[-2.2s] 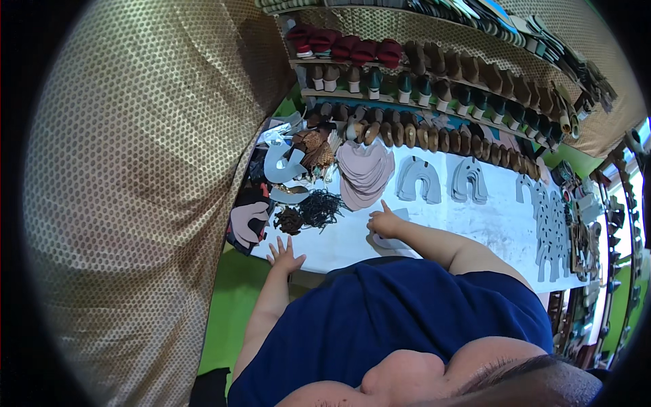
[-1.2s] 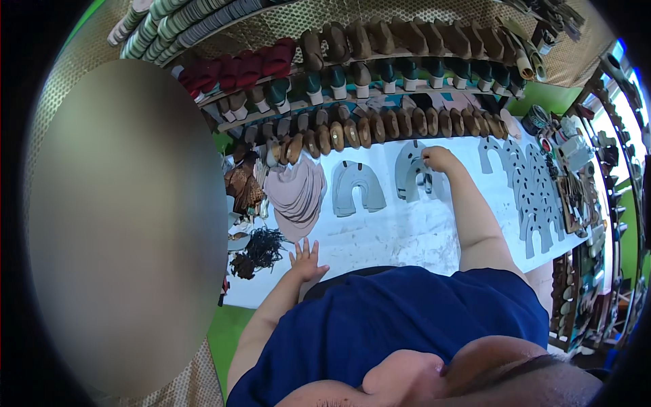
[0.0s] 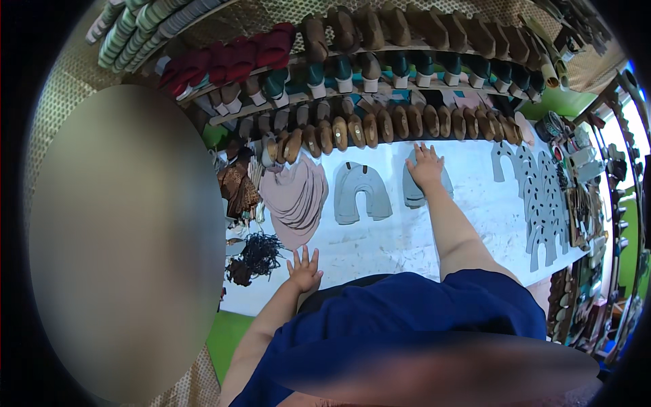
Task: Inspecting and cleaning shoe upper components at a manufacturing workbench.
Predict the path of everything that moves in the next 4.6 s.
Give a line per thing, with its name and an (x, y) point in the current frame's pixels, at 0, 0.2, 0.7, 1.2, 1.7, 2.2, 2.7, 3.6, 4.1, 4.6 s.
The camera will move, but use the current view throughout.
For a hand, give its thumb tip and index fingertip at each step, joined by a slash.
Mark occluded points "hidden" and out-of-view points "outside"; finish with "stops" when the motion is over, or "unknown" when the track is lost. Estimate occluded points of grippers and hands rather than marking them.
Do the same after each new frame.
grey U-shaped shoe upper: (360, 183) (360, 183) (357, 182) (364, 195) (378, 242) (331, 251) (337, 245) (326, 257) (317, 263) (308, 270)
left hand: (323, 273)/(316, 250) (323, 272)/(317, 249) (324, 270)/(317, 246) (325, 268)/(318, 244) (325, 265)/(320, 242) (319, 284)/(312, 265) (321, 261)/(314, 249) (317, 249)/(317, 252) (318, 274)/(313, 251) (288, 290)/(284, 268)
right hand: (409, 161)/(418, 145) (394, 163)/(399, 146) (375, 173)/(373, 169) (375, 181)/(373, 178) (382, 233)/(381, 233) (336, 249)/(328, 240) (382, 261)/(380, 239) (406, 273)/(413, 254) unknown

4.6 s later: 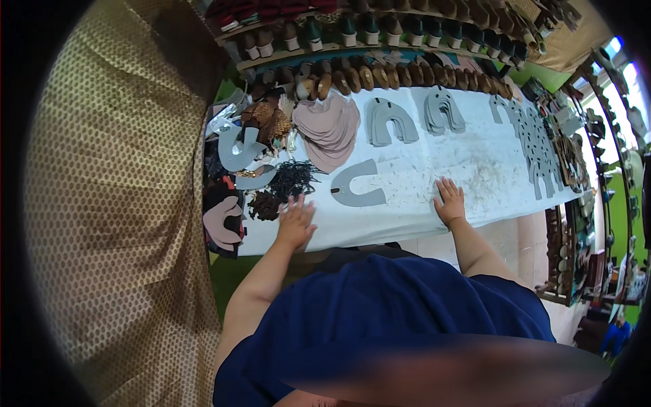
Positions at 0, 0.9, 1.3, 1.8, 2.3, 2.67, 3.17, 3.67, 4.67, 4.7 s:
small black strip: hidden hidden hidden (325, 183) (349, 178) (344, 180) (345, 178) (345, 181) hidden hidden
right hand: (436, 200)/(439, 182) (297, 203)/(291, 196) (292, 200)/(287, 197) (328, 186)/(326, 184) (352, 178)/(350, 175) (348, 180)/(346, 177) (356, 194)/(345, 183) (360, 198)/(347, 186) unknown

